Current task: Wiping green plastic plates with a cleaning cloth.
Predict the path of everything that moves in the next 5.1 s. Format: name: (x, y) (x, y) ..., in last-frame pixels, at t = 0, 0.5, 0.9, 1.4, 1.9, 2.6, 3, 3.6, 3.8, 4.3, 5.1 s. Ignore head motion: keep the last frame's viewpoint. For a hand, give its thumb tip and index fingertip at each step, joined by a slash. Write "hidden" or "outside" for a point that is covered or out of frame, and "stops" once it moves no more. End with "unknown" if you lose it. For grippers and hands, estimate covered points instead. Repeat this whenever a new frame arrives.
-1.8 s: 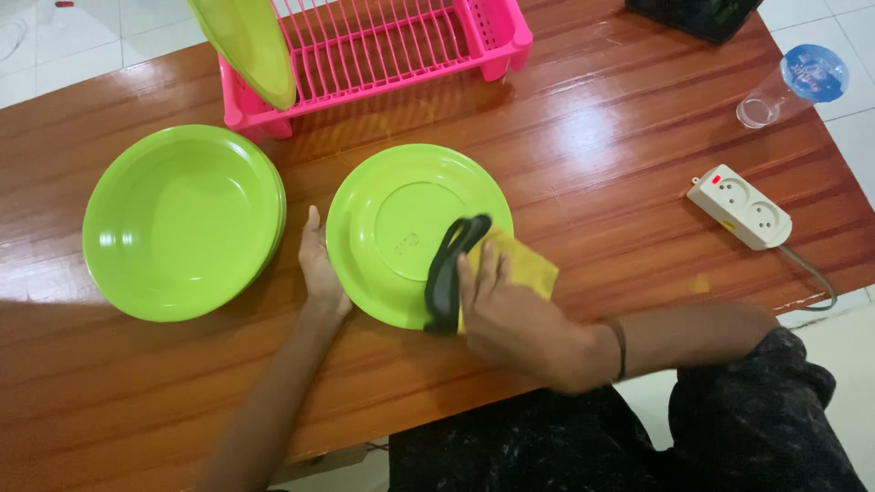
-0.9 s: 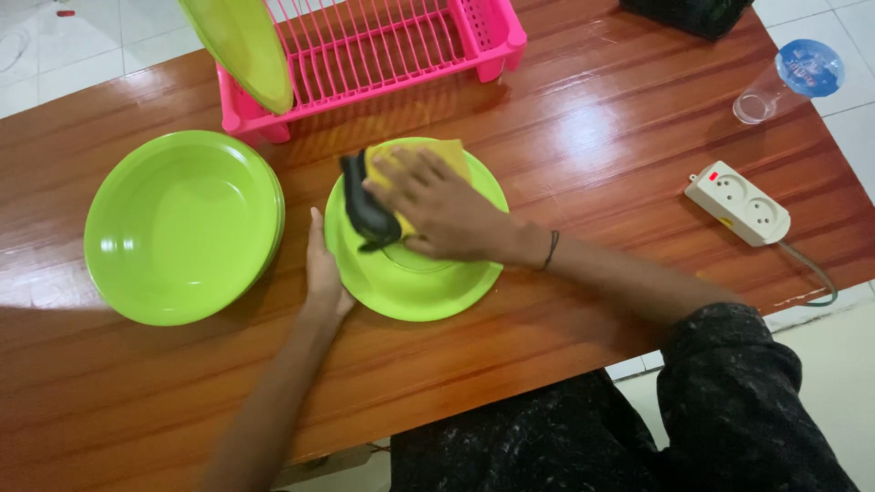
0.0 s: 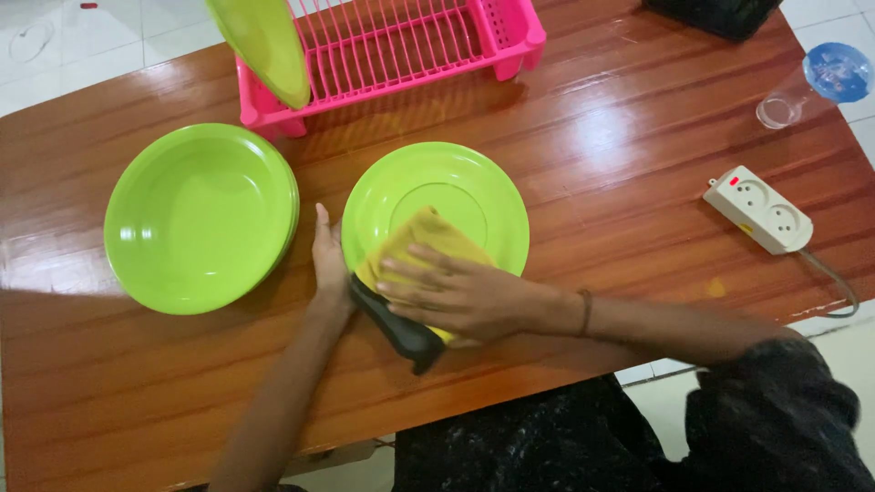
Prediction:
yellow and black cleaning cloth: (421, 287) (468, 217) (392, 212) (464, 285) (446, 177) (460, 296) (478, 224) (414, 220) (426, 261) (485, 254) (421, 224)
left hand: (322, 213)/(367, 210) (335, 203)/(377, 200) (325, 201)/(374, 199) (330, 200)/(375, 197) (331, 202)/(371, 199) (335, 204)/(367, 202) (331, 202)/(366, 200) (337, 201)/(371, 204) (345, 201)/(378, 206) (339, 206)/(372, 216) (343, 210)/(366, 217)
right hand: (446, 344)/(390, 310) (474, 272)/(446, 207) (393, 272)/(352, 214) (457, 314)/(429, 299) (437, 221)/(412, 163) (457, 345)/(426, 306) (464, 286)/(447, 206) (411, 258)/(369, 228) (424, 285)/(386, 276) (496, 268)/(462, 251) (447, 233)/(429, 156)

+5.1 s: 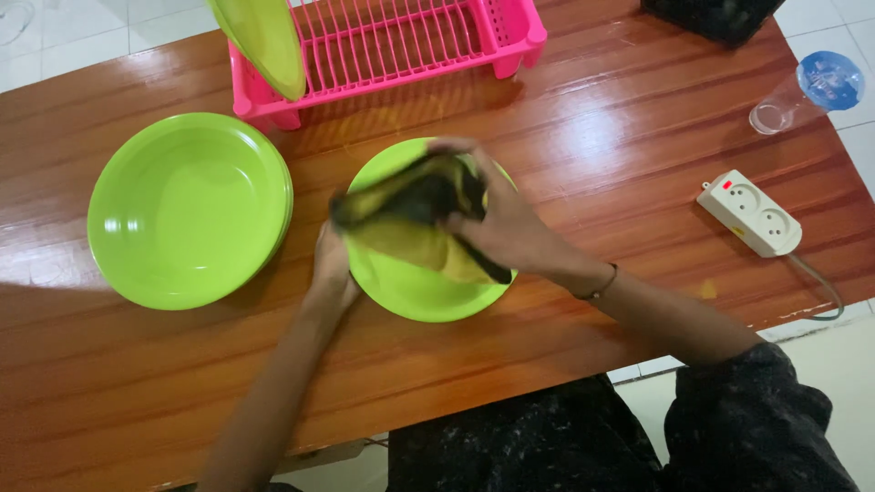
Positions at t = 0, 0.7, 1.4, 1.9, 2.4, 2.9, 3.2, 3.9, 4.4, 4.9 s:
yellow and black cleaning cloth: (424, 216) (452, 202) (451, 266) (415, 179) (515, 242) (489, 321) (447, 330) (401, 250) (417, 183) (469, 186)
left hand: (344, 201)/(366, 210) (341, 200)/(374, 209) (342, 199)/(374, 213) (343, 197)/(376, 214) (338, 199)/(367, 216) (344, 205)/(368, 209) (344, 207)/(370, 213) (349, 203)/(386, 207) (348, 200)/(381, 210) (342, 199)/(380, 215)
right hand: (449, 226)/(434, 148) (548, 220)/(461, 195) (449, 314)/(421, 304) (408, 238)/(375, 191) (498, 302)/(481, 249) (505, 397)/(454, 339) (451, 392)/(416, 349) (385, 292)/(358, 264) (400, 241)/(377, 187) (459, 246)/(445, 189)

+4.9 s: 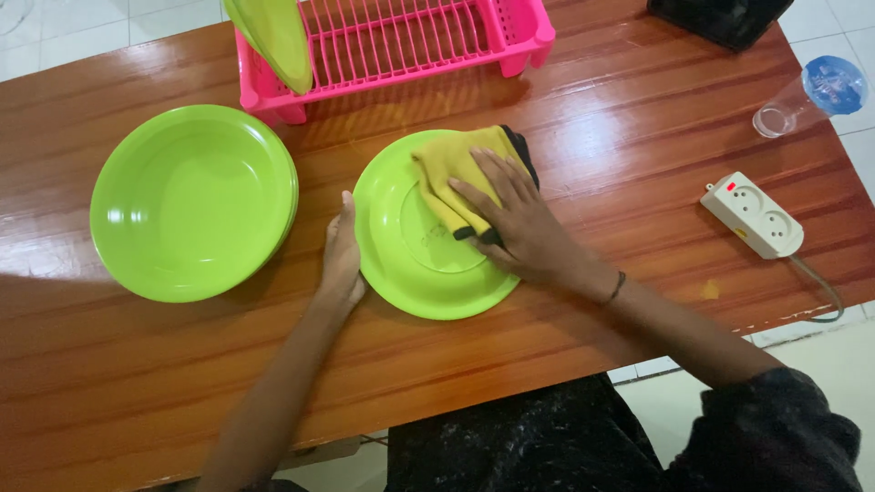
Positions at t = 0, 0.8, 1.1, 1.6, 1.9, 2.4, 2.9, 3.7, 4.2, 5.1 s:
yellow and black cleaning cloth: (474, 180) (508, 281) (484, 290) (443, 276) (417, 253) (415, 197) (471, 190) (494, 301) (424, 275) (419, 181)
left hand: (347, 191)/(384, 208) (348, 189)/(382, 205) (350, 191)/(381, 208) (354, 189)/(385, 204) (351, 187)/(386, 208) (346, 185)/(378, 203) (350, 189)/(371, 204) (351, 195)/(380, 208) (345, 189)/(378, 212) (335, 186)/(382, 190)
right hand: (464, 240)/(451, 183) (483, 354)/(472, 294) (476, 377)/(451, 316) (418, 306)/(394, 285) (385, 278)/(361, 244) (379, 208)/(371, 170) (461, 191)/(439, 153) (472, 330)/(453, 291) (401, 311)/(372, 269) (398, 181)/(384, 147)

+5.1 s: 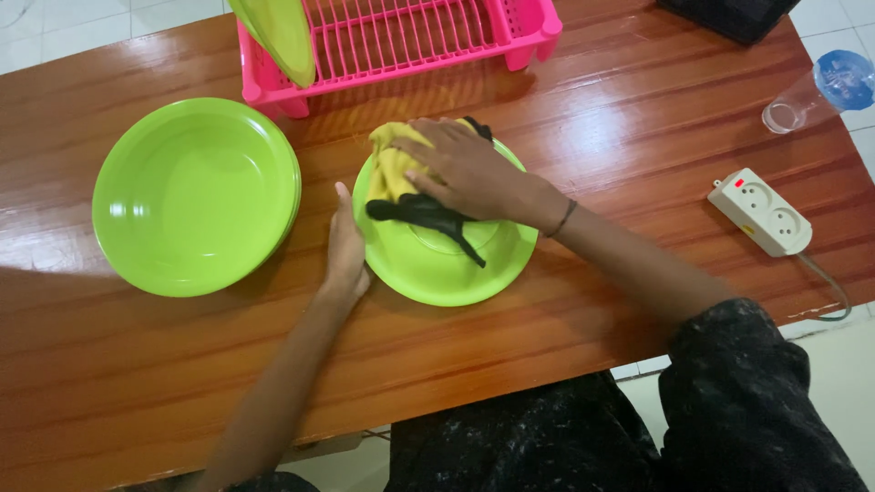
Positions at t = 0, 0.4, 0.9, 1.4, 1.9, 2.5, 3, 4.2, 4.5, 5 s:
yellow and black cleaning cloth: (425, 178) (489, 190) (502, 268) (442, 272) (406, 230) (426, 200) (444, 189) (471, 271) (425, 260) (423, 200)
left hand: (341, 181)/(388, 187) (345, 181)/(390, 197) (358, 185)/(391, 201) (357, 186)/(387, 203) (332, 181)/(387, 178) (380, 194)/(395, 185) (388, 205)/(397, 186) (373, 191)/(393, 189) (364, 184)/(395, 195) (358, 179)/(392, 196)
right hand: (405, 177)/(391, 144) (484, 188)/(469, 141) (481, 291)/(479, 237) (415, 300)/(395, 256) (375, 249)/(367, 195) (389, 202)/(393, 155) (430, 186)/(423, 147) (448, 304)/(437, 245) (400, 302)/(380, 237) (406, 211)/(383, 162)

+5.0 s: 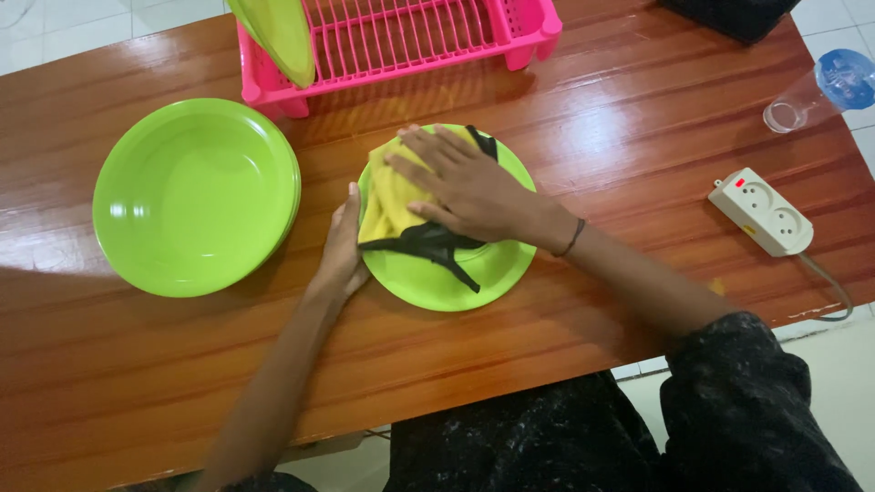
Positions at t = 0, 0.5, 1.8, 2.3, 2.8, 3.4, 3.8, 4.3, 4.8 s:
green plastic plate: (448, 217) (451, 218) (449, 225) (448, 237) (410, 203) (395, 177) (405, 186) (446, 263) (412, 192)
yellow and black cleaning cloth: (424, 198) (481, 233) (413, 176) (432, 167) (477, 164) (471, 215) (502, 165) (490, 205) (484, 173)
left hand: (359, 177)/(392, 194) (357, 182)/(391, 191) (360, 190)/(390, 194) (358, 188)/(389, 200) (305, 171)/(338, 182) (282, 192)/(313, 178) (279, 199)/(302, 168) (351, 202)/(383, 216) (293, 186)/(327, 170)
right hand: (407, 208)/(384, 160) (472, 254)/(465, 194) (386, 186)/(366, 147) (420, 136)/(425, 141) (497, 135)/(487, 163) (484, 199)/(461, 197) (508, 133)/(490, 152) (489, 169)/(489, 191) (505, 147)/(478, 150)

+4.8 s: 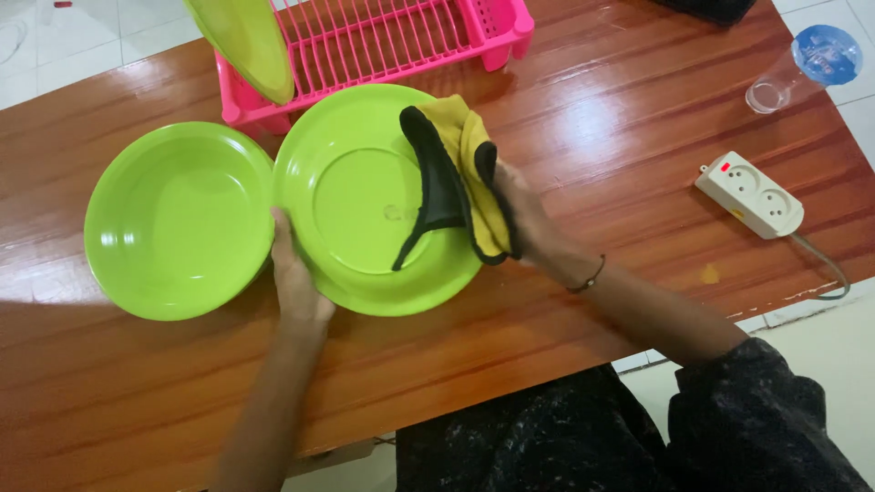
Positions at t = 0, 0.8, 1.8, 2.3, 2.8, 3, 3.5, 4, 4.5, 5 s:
green plastic plate: (387, 200) (380, 190) (419, 270) (415, 260) (404, 254) (404, 252) (409, 253) stops
yellow and black cleaning cloth: (457, 176) (444, 274) (483, 320) (438, 324) (436, 307) (444, 300) (395, 288) (465, 278) (392, 254) (447, 322)
left hand: (268, 203)/(303, 185) (265, 209)/(307, 186) (336, 243)/(352, 234) (338, 244)/(361, 223) (321, 247)/(337, 230) (324, 241)/(341, 224) (325, 214)/(352, 205) (330, 217)/(354, 209) (304, 215)/(358, 201) (321, 217)/(359, 205)
right hand: (473, 149)/(450, 154) (445, 271)/(444, 267) (498, 307)/(476, 304) (428, 325)/(385, 259) (490, 374)/(427, 299) (438, 332)/(416, 294) (406, 299)/(369, 283) (463, 294)/(441, 275) (395, 267)/(361, 248) (450, 336)/(426, 315)

